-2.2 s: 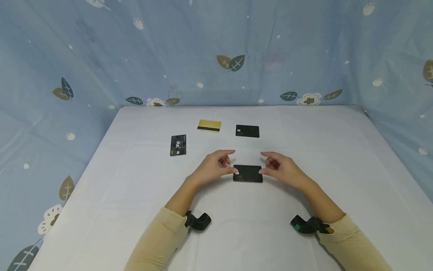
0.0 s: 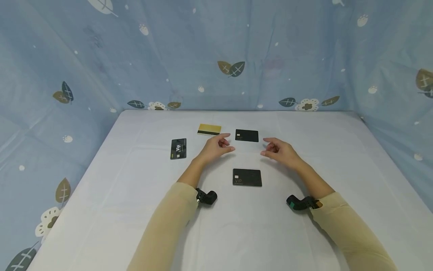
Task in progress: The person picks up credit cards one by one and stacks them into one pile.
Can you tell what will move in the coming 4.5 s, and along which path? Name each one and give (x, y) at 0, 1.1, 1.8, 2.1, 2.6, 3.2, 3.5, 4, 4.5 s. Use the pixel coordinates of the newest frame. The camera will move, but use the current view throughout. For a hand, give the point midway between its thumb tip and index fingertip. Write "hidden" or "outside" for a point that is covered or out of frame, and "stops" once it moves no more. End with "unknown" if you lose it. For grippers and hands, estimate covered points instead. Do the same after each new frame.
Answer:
right hand: (262, 146) (257, 137) (254, 137) (253, 137) (254, 139) (255, 143) stops

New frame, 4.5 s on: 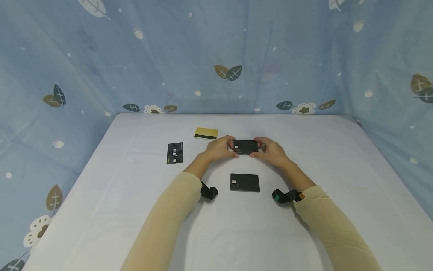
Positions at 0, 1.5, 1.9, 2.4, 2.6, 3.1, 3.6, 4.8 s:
plain black chip card: (246, 147) (245, 150) (244, 153) (244, 160) (244, 164) (243, 169) (243, 174) (243, 180)
left hand: (236, 147) (236, 150) (235, 153) (235, 161) (234, 164) (234, 171) (234, 177) (234, 183)
right hand: (251, 147) (252, 152) (251, 155) (251, 163) (251, 166) (251, 172) (250, 178) (250, 184)

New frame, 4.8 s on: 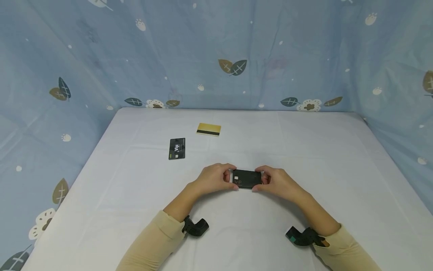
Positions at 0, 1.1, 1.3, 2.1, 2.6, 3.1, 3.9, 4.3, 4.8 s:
left hand: (236, 180) (236, 180) (236, 180) (234, 173) (227, 174) (210, 171) (179, 169) (167, 165) (158, 156)
right hand: (253, 182) (253, 181) (254, 181) (254, 178) (250, 176) (242, 176) (224, 178) (214, 177) (203, 173)

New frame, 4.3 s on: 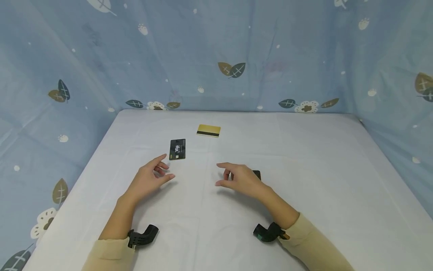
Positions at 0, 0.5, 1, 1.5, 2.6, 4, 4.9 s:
left hand: (168, 165) (159, 157) (158, 147) (166, 144) (178, 152) (174, 153) (174, 155)
right hand: (214, 177) (203, 173) (191, 171) (185, 158) (185, 157) stops

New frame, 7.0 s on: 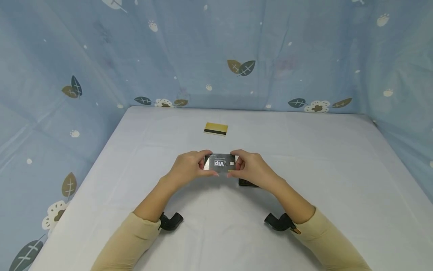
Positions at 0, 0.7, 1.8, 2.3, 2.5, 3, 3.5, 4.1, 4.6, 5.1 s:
black card with white Vip lettering: (220, 163) (236, 165) (254, 173) (253, 176) stops
left hand: (212, 166) (229, 169) (246, 176) (245, 179) (246, 179) (244, 179) (243, 179) (242, 179) (242, 177) (239, 170)
right hand: (227, 166) (245, 169) (263, 176) (263, 179) (262, 180) (262, 180) (263, 181) (264, 181) (265, 178) (269, 170)

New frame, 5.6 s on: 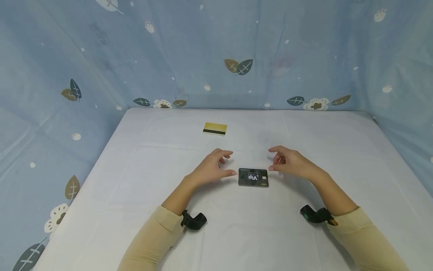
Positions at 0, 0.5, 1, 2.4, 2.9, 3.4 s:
left hand: (233, 163) (223, 154) (215, 144) (205, 128) stops
right hand: (269, 161) (263, 154) (255, 144) (238, 128) (228, 124) (224, 125)

